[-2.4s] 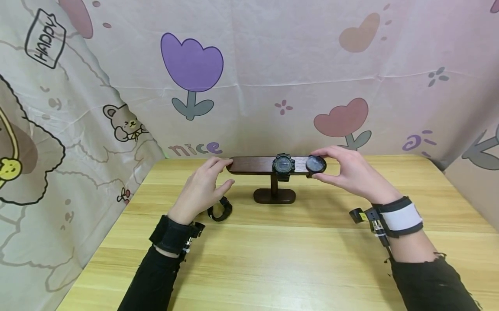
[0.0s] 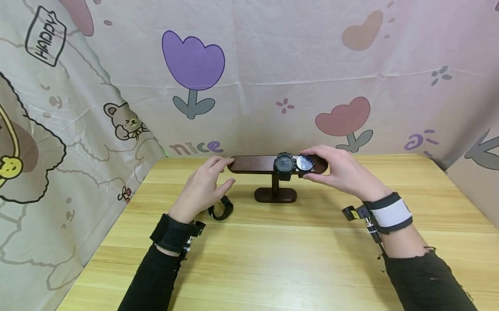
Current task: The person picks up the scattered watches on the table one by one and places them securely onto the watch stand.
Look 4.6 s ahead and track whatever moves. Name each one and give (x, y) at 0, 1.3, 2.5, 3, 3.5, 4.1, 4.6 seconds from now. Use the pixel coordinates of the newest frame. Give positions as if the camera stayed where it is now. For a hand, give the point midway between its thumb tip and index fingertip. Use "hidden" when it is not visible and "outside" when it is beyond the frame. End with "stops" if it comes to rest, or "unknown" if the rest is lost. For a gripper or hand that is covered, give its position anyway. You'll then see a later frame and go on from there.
left hand: (236, 170) (243, 174) (276, 201) (286, 212) (295, 223) (302, 233) (303, 236)
right hand: (309, 167) (343, 181) (385, 218) (393, 226) (394, 229) (393, 230) (389, 229)

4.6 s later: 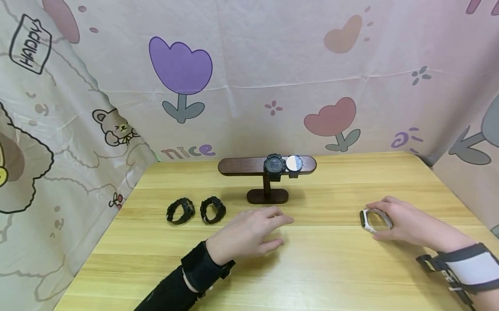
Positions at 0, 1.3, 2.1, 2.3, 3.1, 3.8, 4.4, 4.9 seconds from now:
white fitness band: (374, 220) (357, 205) (352, 199) (346, 195) (325, 182) (320, 173) (311, 166) (308, 165)
left hand: (294, 235) (290, 232) (279, 219) (276, 214) (253, 189) (230, 171) stops
right hand: (377, 225) (362, 210) (357, 205) (350, 201) (330, 186) (324, 177) (315, 170) (311, 168)

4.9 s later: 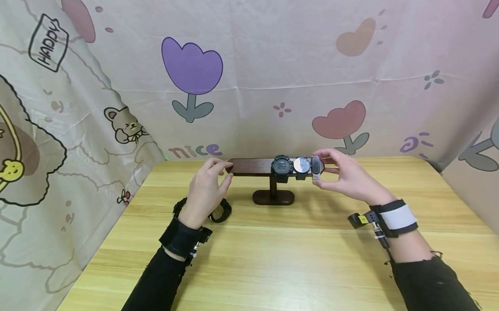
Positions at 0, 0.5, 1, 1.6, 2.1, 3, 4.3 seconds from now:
left hand: (235, 171) (235, 171) (236, 171) (236, 172) (233, 171) (225, 194) (229, 203)
right hand: (319, 170) (318, 170) (317, 169) (317, 169) (319, 166) (313, 169) (284, 211)

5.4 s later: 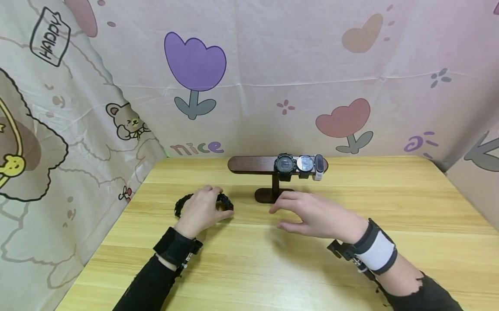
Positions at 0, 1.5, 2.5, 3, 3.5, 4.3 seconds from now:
black sports watch: (223, 204) (231, 201) (247, 203) (251, 204) (256, 207) (255, 208)
left hand: (230, 205) (237, 206) (253, 206) (257, 208) (261, 212) (264, 213)
right hand: (278, 223) (278, 223) (276, 216) stops

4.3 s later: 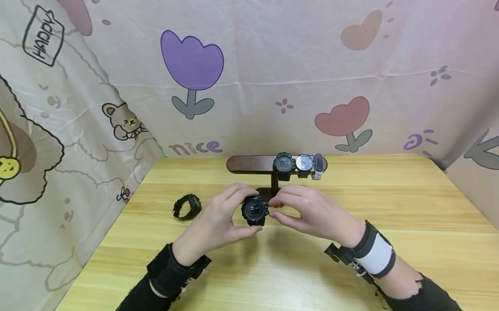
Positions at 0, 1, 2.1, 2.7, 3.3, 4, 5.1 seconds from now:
black sports watch: (254, 210) (215, 178) (220, 166) (235, 165) (248, 164) (260, 163) (262, 164)
left hand: (263, 214) (221, 183) (227, 169) (242, 169) (255, 167) (267, 168) (270, 169)
right hand: (273, 214) (314, 177) (330, 166) stops

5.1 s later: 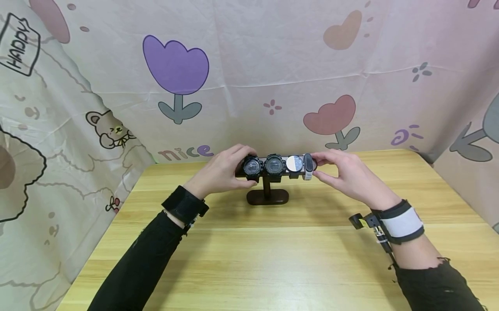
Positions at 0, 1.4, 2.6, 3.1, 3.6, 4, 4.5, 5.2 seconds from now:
black sports watch: (181, 214) (181, 214) (181, 214) (181, 214) (182, 212) (182, 212) (183, 211) (197, 206)
left hand: (260, 171) (199, 184) (186, 210) (186, 212) (186, 214) (187, 215) (187, 215) (202, 208)
right hand: (318, 165) (316, 167) (292, 192) (282, 206) (276, 216) (273, 219) stops

